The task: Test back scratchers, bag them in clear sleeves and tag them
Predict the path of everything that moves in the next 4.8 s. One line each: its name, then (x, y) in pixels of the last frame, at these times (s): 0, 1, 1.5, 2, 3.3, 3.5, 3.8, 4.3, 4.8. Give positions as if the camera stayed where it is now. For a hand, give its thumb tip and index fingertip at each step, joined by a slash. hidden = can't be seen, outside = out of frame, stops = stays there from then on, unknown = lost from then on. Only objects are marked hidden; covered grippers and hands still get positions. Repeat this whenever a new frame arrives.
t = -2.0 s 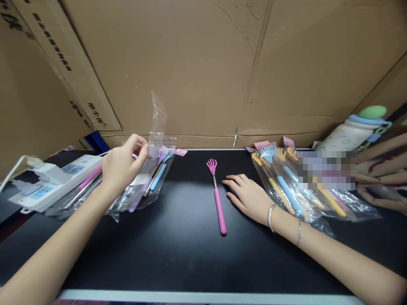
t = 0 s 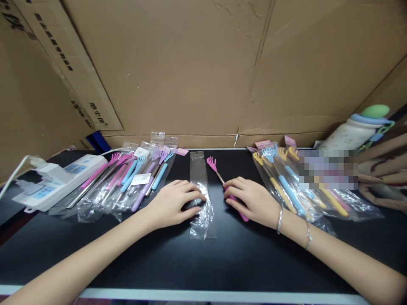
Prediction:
pink back scratcher: (226, 186) (233, 176) (233, 178) (234, 177) (236, 168) (237, 167) (255, 169) (289, 244) (280, 238)
clear plastic sleeve: (201, 192) (205, 192) (205, 189) (205, 193) (203, 194) (204, 192) (204, 190) (199, 180) (199, 184)
left hand: (201, 209)/(206, 201) (195, 236)/(230, 223) (215, 229)/(231, 221) (233, 237)/(239, 221) (215, 243)/(237, 220) (224, 239)/(242, 221) (235, 232)/(240, 214) (229, 198)/(235, 186) (230, 206)/(239, 190)
right hand: (227, 200)/(227, 199) (239, 181)/(234, 174) (237, 182)/(233, 176) (240, 182)/(234, 177) (243, 174)/(238, 167) (246, 173)/(240, 166) (268, 180)/(258, 169) (305, 265)/(298, 251) (302, 261)/(289, 243)

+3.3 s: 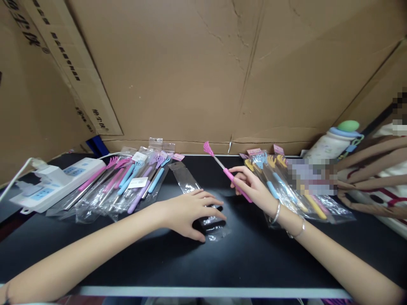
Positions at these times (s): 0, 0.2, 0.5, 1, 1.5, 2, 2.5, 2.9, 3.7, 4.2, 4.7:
pink back scratcher: (227, 173) (228, 172) (242, 174) (272, 243) (264, 238) (262, 237) (257, 231) (256, 230) (253, 226) (255, 224) (248, 226)
clear plastic sleeve: (196, 197) (197, 196) (197, 193) (192, 184) (192, 188) stops
left hand: (205, 242)/(226, 221) (214, 238)/(230, 222) (223, 232)/(229, 215) (218, 200)/(224, 189) (220, 207)/(228, 193) (221, 217)/(231, 207) (222, 211)/(233, 207) (221, 210)/(231, 205) (222, 216)/(232, 205) (216, 210)/(230, 199) (221, 219)/(232, 209)
right hand: (232, 179)/(229, 173) (234, 178)/(230, 172) (252, 184)/(244, 174) (284, 261)/(279, 249) (281, 257)/(271, 242) (281, 252)/(278, 236) (277, 247)/(277, 236) (277, 246)/(277, 236) (272, 244)/(272, 235) (276, 238)/(280, 223) (269, 244)/(265, 235)

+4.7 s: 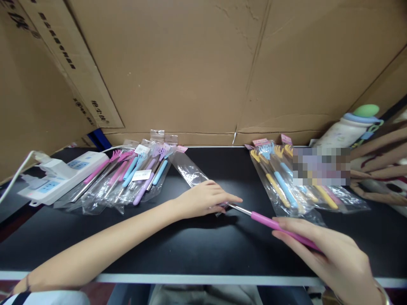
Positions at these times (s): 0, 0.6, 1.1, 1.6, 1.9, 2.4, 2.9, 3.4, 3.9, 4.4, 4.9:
pink back scratcher: (257, 217) (251, 221) (258, 220) (258, 219) (256, 214) (233, 211) (222, 211) (210, 205) (205, 197) (202, 186) (225, 174)
clear plastic sleeve: (200, 181) (198, 182) (193, 178) (191, 180) (193, 183) (201, 193) (202, 191) (206, 202) (204, 197) (202, 187) (225, 175)
left hand: (228, 210)/(239, 201) (230, 209)/(238, 198) (208, 207)/(225, 172) (210, 203)/(221, 183) (217, 209)/(228, 188) (233, 228)/(239, 204) (228, 222)/(233, 204) (236, 249)/(238, 220) (234, 243)/(240, 217) (223, 207)/(224, 203) (232, 175)/(232, 170)
right hand: (281, 235)/(276, 226) (283, 246)/(267, 240) (281, 237)/(277, 232) (282, 236)/(275, 229) (279, 228)/(277, 218) (255, 224)/(252, 219) (263, 247)/(252, 237) (248, 228)/(239, 217) (230, 218)/(225, 198) (233, 208)/(231, 204) (240, 177)/(240, 170)

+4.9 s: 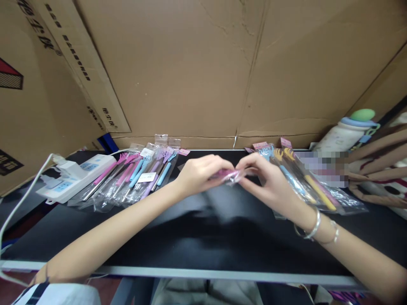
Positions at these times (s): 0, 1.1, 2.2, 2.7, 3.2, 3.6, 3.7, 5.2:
pink back scratcher: (224, 175) (216, 185) (215, 188) (214, 191) (211, 190) (213, 190) (213, 190) (216, 180)
clear plastic sleeve: (224, 175) (217, 199) (217, 204) (215, 207) (212, 206) (214, 206) (214, 206) (216, 191)
left hand: (230, 175)/(230, 171) (215, 155)/(215, 155) (211, 158)/(212, 158) (211, 157)/(211, 161) (213, 161)/(211, 159) (214, 163)/(208, 159) (213, 164)/(207, 160) (219, 139)/(213, 129)
right hand: (237, 177)/(237, 171) (215, 156)/(218, 156) (217, 158)/(218, 158) (218, 160)/(218, 162) (213, 162)/(215, 161) (213, 162)/(217, 159) (213, 163)/(218, 159) (223, 141)/(227, 130)

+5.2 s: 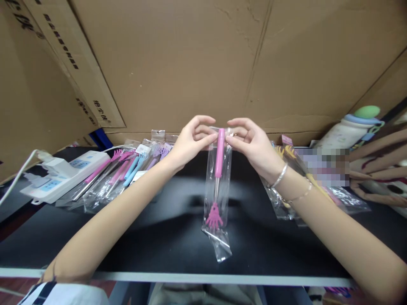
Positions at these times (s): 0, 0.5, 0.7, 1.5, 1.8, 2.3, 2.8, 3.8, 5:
pink back scratcher: (218, 180) (234, 152) (223, 178) (218, 186) stops
clear plastic sleeve: (217, 191) (233, 152) (223, 177) (218, 185) stops
left hand: (221, 135)/(215, 124) (229, 160)/(234, 166) (220, 212)/(215, 216) (216, 216)/(219, 220) (214, 219)/(213, 221) (213, 226)/(214, 226) (212, 226)/(212, 227) (213, 230)/(211, 228) (207, 199)/(215, 195)
right hand: (225, 137)/(229, 125) (247, 158)/(237, 160) (237, 213)/(235, 215) (228, 215)/(225, 220) (230, 216)/(228, 221) (233, 223)/(227, 224) (232, 222)/(231, 226) (235, 224)/(234, 227) (234, 205)/(226, 202)

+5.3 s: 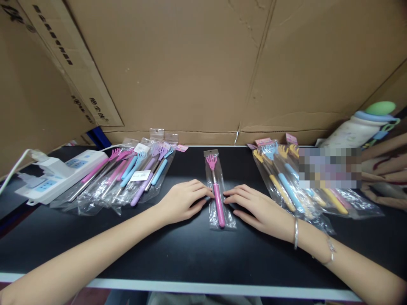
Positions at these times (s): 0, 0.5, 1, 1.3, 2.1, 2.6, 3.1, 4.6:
left hand: (205, 201)/(214, 198) (205, 201)/(215, 198) (206, 200)/(213, 198) (216, 217)/(217, 203) (220, 233)/(222, 210) (208, 205)/(213, 208) (208, 205)/(211, 208) (207, 202)/(211, 205)

